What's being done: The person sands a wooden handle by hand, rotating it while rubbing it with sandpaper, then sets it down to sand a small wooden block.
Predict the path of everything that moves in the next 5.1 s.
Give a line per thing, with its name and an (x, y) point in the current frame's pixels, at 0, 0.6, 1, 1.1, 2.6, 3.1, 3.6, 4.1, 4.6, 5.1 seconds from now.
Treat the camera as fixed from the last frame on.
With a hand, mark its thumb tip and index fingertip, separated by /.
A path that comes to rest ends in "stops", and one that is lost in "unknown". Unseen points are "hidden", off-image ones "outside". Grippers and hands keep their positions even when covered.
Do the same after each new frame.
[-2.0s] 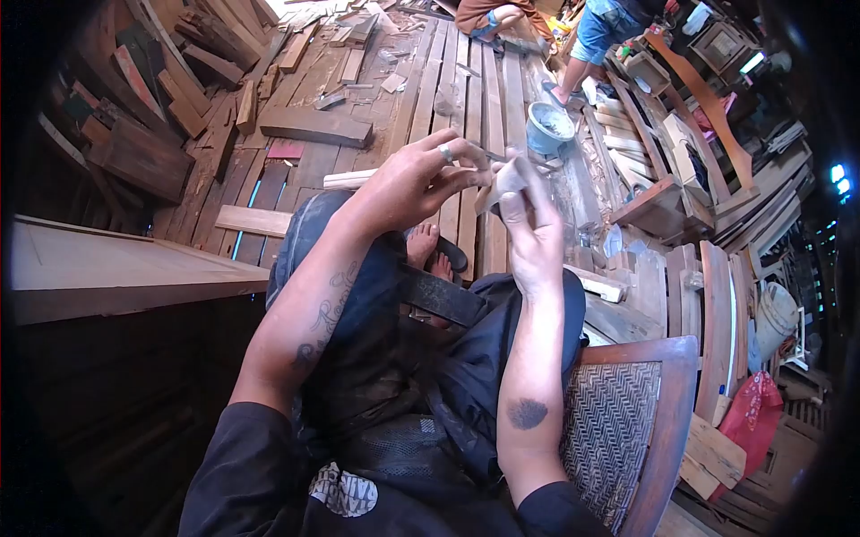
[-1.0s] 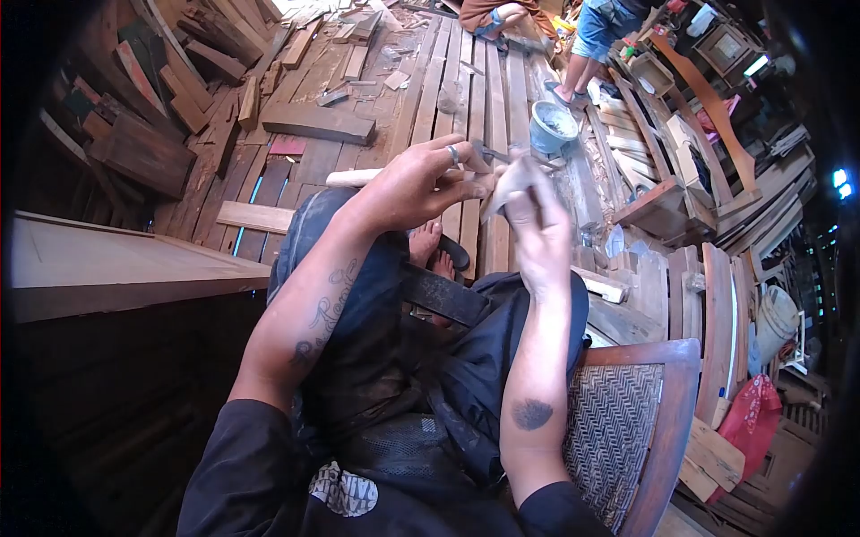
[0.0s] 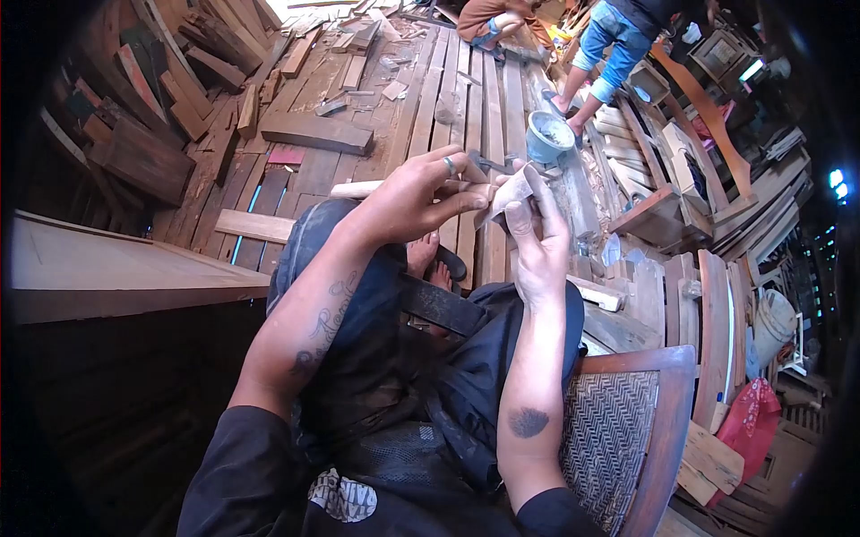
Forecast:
pale wooden handle: (414, 188) (414, 189) (415, 189) (414, 190) (488, 210) (485, 206) (480, 205) (486, 208) (494, 216) (493, 215)
folded piece of sandpaper: (512, 191) (505, 197) (506, 201) (501, 202) (530, 201) (525, 198) (515, 200) (525, 194) stops
left hand: (480, 204)/(475, 186) (480, 201)/(476, 185) (478, 201)/(478, 185) (476, 198)/(475, 184) (501, 221)/(502, 205) (499, 216)/(494, 207) (496, 211)/(493, 198) (495, 217)/(493, 203) (499, 226)/(497, 210) (500, 222)/(490, 210)
right hand: (513, 201)/(514, 168) (490, 207)/(506, 182) (501, 201)/(489, 194) (500, 200)/(488, 191) (530, 202)/(509, 210) (525, 198)/(506, 209) (519, 196)/(504, 217) (525, 194)/(509, 214) (529, 196)/(514, 220) (530, 193)/(515, 219)

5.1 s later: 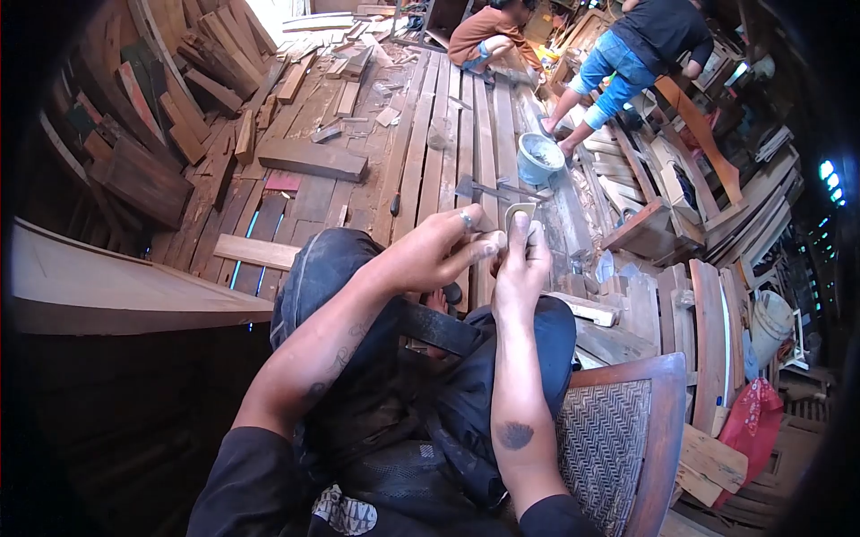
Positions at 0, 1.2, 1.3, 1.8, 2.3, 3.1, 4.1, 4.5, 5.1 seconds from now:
left hand: (491, 247)/(481, 236) (479, 235)/(488, 225) (480, 233)/(489, 221) (493, 250)/(496, 225) (487, 249)/(491, 235) (492, 252)/(496, 238) (492, 240)/(489, 250) (489, 246)/(484, 248) (493, 241)/(486, 241)

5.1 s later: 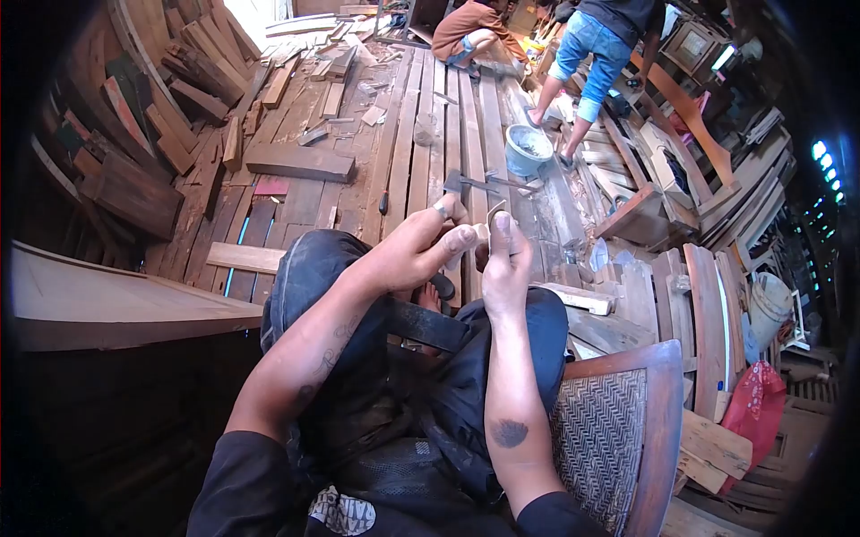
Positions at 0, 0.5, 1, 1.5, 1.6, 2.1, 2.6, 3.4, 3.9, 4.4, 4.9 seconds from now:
pale wooden handle: (474, 235) (473, 232) (471, 233) (467, 228) (476, 238) (468, 229) (470, 233) (476, 239) (473, 235) (461, 228) (455, 216)
folded piece of sandpaper: (494, 217) (491, 220) (488, 222) (486, 224) (493, 220) (485, 219) (486, 219) (494, 223) (502, 217) (480, 202) (479, 201)
left hand: (472, 234)/(466, 234) (468, 232)/(462, 234) (466, 231)/(461, 236) (461, 228)/(457, 230) (469, 238)/(463, 239) (463, 231)/(457, 233) (462, 230)/(457, 233) (468, 238)/(463, 234) (467, 249)/(467, 230) (462, 239)/(459, 224) (457, 231)/(458, 214)
right hand: (500, 216)/(478, 241) (497, 218)/(477, 244) (496, 218)/(470, 241) (491, 221)/(471, 247) (500, 217)/(476, 241) (493, 215)/(473, 241) (496, 213)/(471, 209) (530, 224)/(485, 184) (519, 228)/(488, 191) (489, 234)/(482, 191) (481, 231)/(482, 196)

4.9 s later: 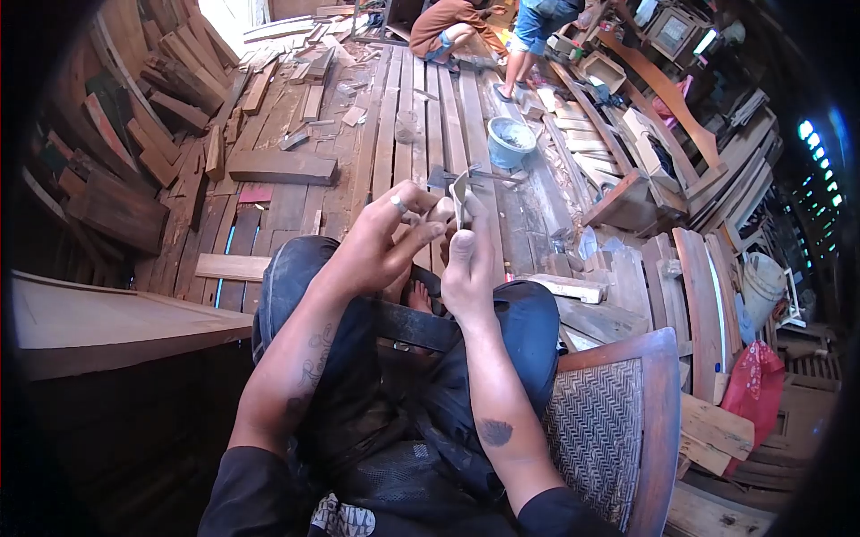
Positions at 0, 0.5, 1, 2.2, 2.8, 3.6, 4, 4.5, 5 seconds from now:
right hand: (462, 229)/(463, 192) (447, 228)/(463, 190) (444, 223)/(463, 189) (447, 226)/(465, 183) (451, 229)/(470, 182) stops

